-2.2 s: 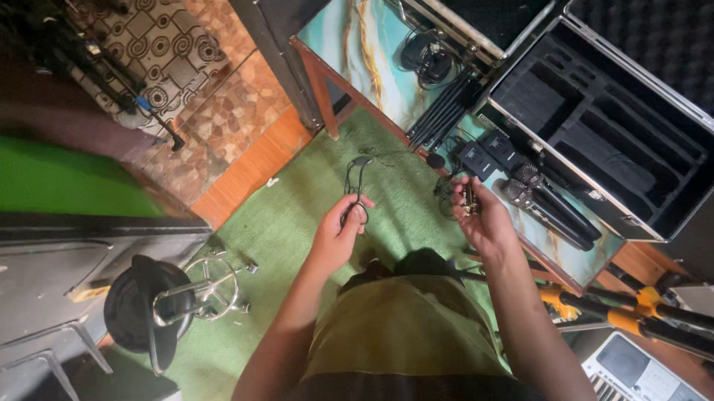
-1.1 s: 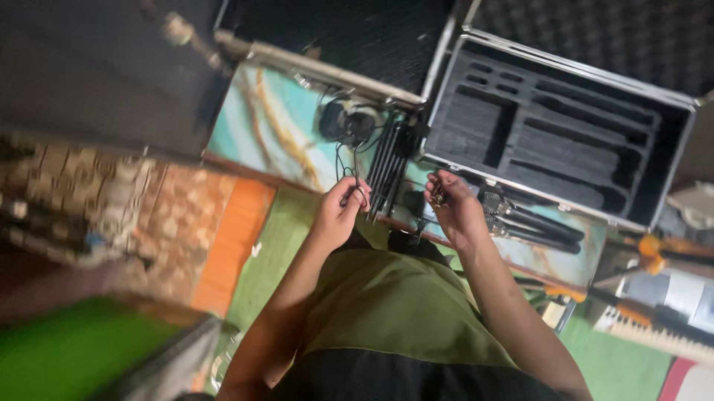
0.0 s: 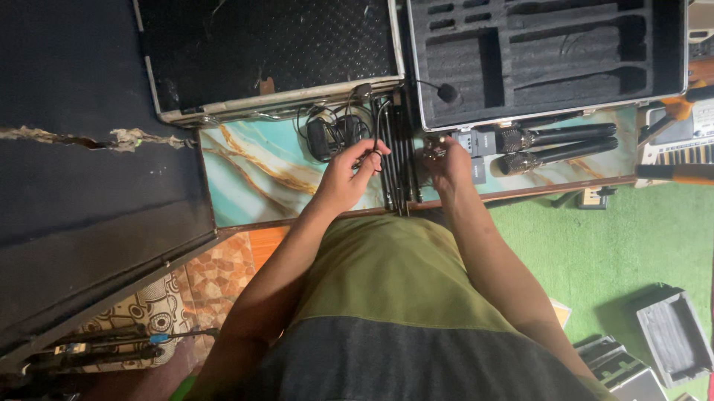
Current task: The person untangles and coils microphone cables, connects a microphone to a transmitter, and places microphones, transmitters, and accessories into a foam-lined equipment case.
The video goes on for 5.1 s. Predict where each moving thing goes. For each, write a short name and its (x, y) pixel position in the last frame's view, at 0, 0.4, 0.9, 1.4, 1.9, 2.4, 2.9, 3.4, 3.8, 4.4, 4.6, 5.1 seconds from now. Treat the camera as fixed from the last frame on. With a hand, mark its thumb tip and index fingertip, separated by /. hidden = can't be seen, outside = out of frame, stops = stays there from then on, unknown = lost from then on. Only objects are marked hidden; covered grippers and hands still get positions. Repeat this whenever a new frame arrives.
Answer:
black headset microphone with cable: (385, 117) (387, 118) (396, 122) (406, 125) (441, 136) (471, 144) (480, 151) (537, 121) (509, 126) (472, 127) stops
bunch of AA batteries: (434, 150) (439, 143) (446, 166) stops
left hand: (376, 157)/(384, 153) (378, 155)/(386, 151) (387, 159)/(396, 155) (397, 164)/(405, 160) (442, 196)/(451, 186) (468, 209)/(488, 197) (488, 211)/(505, 195) (410, 182)/(411, 164) (456, 159)/(451, 129) (403, 130)/(423, 138) (408, 130)/(427, 137) (472, 167)/(463, 152)
right hand: (443, 139)/(437, 134) (452, 135)/(440, 133) (466, 146)/(457, 144) (492, 149)/(485, 143) (540, 131)/(553, 101) (542, 132)/(507, 130) (528, 155)/(517, 157) (587, 138)/(574, 136) (556, 142)/(544, 142) (525, 169)/(509, 136) (503, 177)/(494, 144) (511, 166)/(502, 155)

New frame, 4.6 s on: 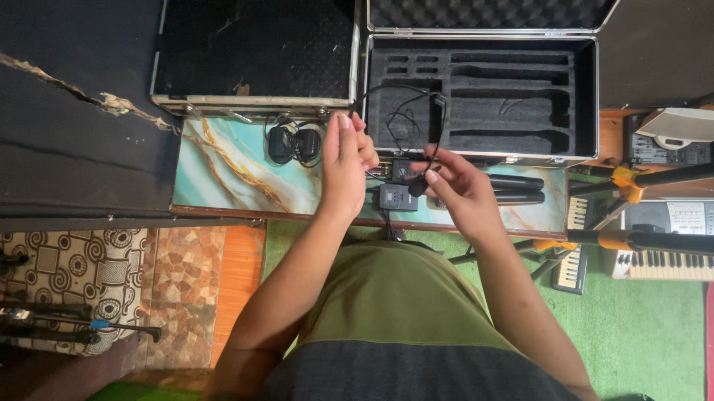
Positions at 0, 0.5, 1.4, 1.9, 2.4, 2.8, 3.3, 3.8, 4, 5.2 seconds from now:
black headset microphone with cable: (403, 125) (408, 126) (382, 128) (377, 127) (325, 102) (340, 109) (390, 136) (386, 132) (373, 117) (402, 146)
left hand: (344, 116)/(363, 126) (403, 162)/(403, 153) (393, 168)/(402, 171) (387, 167)/(398, 169) (356, 133)/(365, 131) (365, 144)/(369, 145) (389, 182)/(399, 176) (389, 180)/(402, 178) (378, 163)/(390, 158) (396, 193)/(407, 190)
right hand: (429, 175)/(427, 147) (437, 166)/(432, 157) (427, 156)/(419, 141) (392, 165)/(382, 151) (388, 180)/(383, 172) (405, 188)/(400, 175) (450, 120)/(447, 110) (439, 119)/(423, 109) (415, 151)/(404, 142) (464, 125)/(461, 113)

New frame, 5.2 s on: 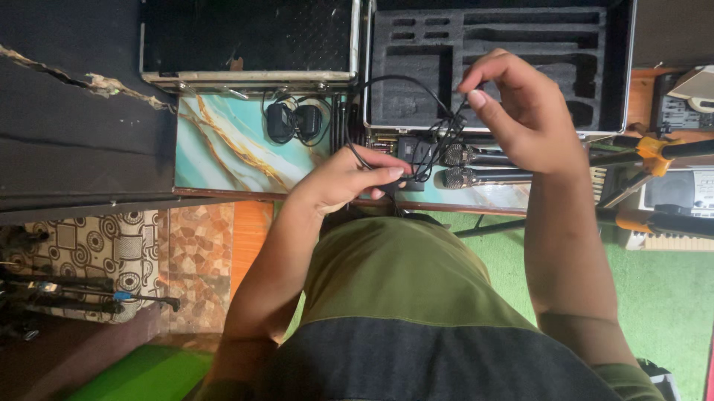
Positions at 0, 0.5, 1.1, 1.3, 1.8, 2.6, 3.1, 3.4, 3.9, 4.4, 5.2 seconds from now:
black headset microphone with cable: (404, 125) (383, 111) (357, 89) (362, 93) (372, 104) (385, 117) (355, 91) (358, 98) (384, 124) (354, 92) (399, 136)
left hand: (398, 175)/(410, 172) (387, 161)/(401, 158) (372, 126)/(385, 123) (375, 130)/(387, 125) (378, 148)/(390, 141) (381, 166)/(395, 164) (366, 133)/(382, 130) (366, 139)/(379, 136) (381, 171)/(398, 170) (365, 134)/(381, 127) (392, 178)/(403, 179)
right hand: (470, 100)/(467, 87) (445, 106)/(434, 107) (407, 170)/(406, 159) (411, 166)/(414, 157) (434, 138)/(435, 130) (433, 108)/(418, 115) (399, 173)/(391, 166) (420, 168)/(422, 156) (467, 123)/(454, 109) (407, 176)/(398, 169) (455, 109)/(454, 104)

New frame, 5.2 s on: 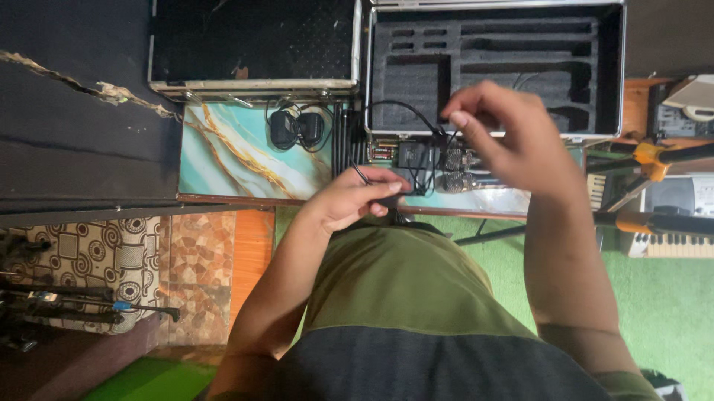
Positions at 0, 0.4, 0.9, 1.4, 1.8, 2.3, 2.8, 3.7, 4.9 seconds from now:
black headset microphone with cable: (399, 145) (349, 115) (367, 117) (332, 109) (356, 109) (353, 94) (359, 108) (366, 111) (287, 78)
left hand: (393, 186)/(404, 187) (360, 152)/(375, 144) (369, 159)/(382, 150) (344, 142)/(344, 142) (363, 149)/(363, 148) (363, 136)/(365, 136) (370, 147)/(376, 145) (375, 152)/(379, 149) (306, 103)/(296, 87)
right hand: (453, 119)/(453, 114) (440, 178)/(430, 153) (442, 131)/(448, 114) (568, 91)/(568, 88) (442, 138)/(445, 98) (390, 157)/(385, 149) (410, 170)/(409, 161) (420, 158)/(416, 150) (435, 197)/(401, 158)

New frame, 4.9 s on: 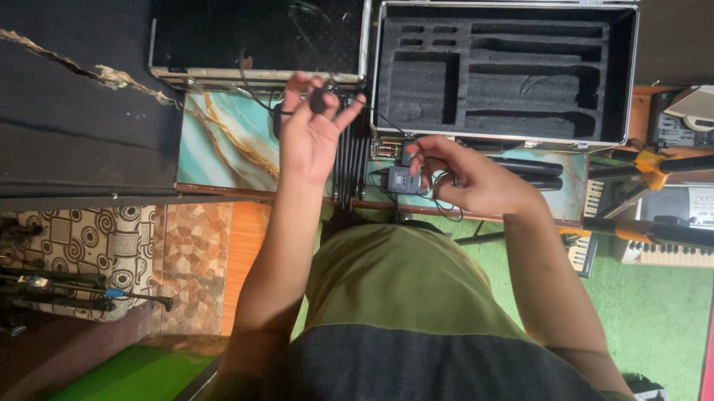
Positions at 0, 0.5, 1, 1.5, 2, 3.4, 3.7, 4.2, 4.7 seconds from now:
black headset microphone with cable: (296, 67) (240, 62) (317, 80) (336, 86) (376, 117) (390, 130) (394, 139) (392, 133) (378, 102)
left hand: (314, 93)/(304, 76) (271, 83)/(254, 72) (329, 108)/(324, 108) (354, 125)/(348, 116) (377, 158)/(390, 151) (390, 168)/(400, 161) (394, 168)/(404, 171) (388, 166)/(393, 164) (384, 141)/(386, 140)
right hand: (441, 192)/(408, 152) (446, 144)/(437, 133) (418, 162)/(420, 104) (396, 160)/(388, 138) (417, 152)/(422, 146) (436, 146)/(412, 131) (434, 137)/(423, 151) (438, 127)/(422, 148) (400, 178)/(398, 165)

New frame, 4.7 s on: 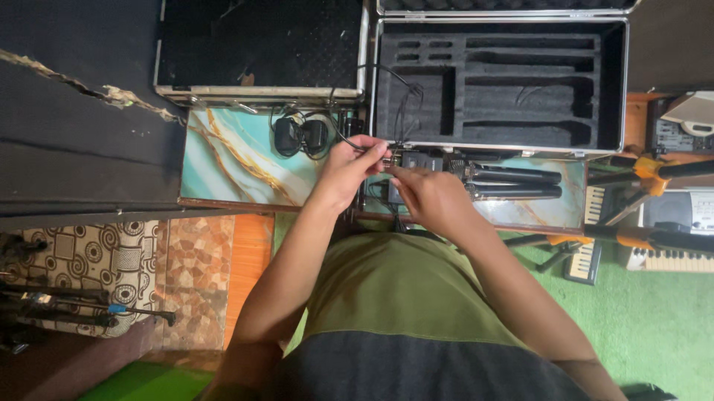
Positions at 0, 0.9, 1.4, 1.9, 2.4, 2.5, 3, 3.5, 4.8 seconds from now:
black headset microphone with cable: (375, 109) (408, 146) (379, 117) (391, 133) (401, 149) (396, 143) (376, 123) (403, 145) (392, 128)
left hand: (381, 147)/(383, 146) (394, 190)/(400, 189) (389, 159)/(394, 156) (387, 173)/(391, 171) (388, 196)/(395, 194) (387, 191)/(395, 189) (384, 157)/(389, 157) (400, 187)/(407, 186) (395, 165)/(400, 165)
right hand: (396, 183)/(394, 171) (462, 137)/(464, 130) (411, 171)/(400, 164) (433, 168)/(436, 163) (456, 143)/(453, 140) (444, 145)/(435, 144) (409, 192)/(413, 185) (442, 164)/(445, 153) (434, 170)/(439, 163)

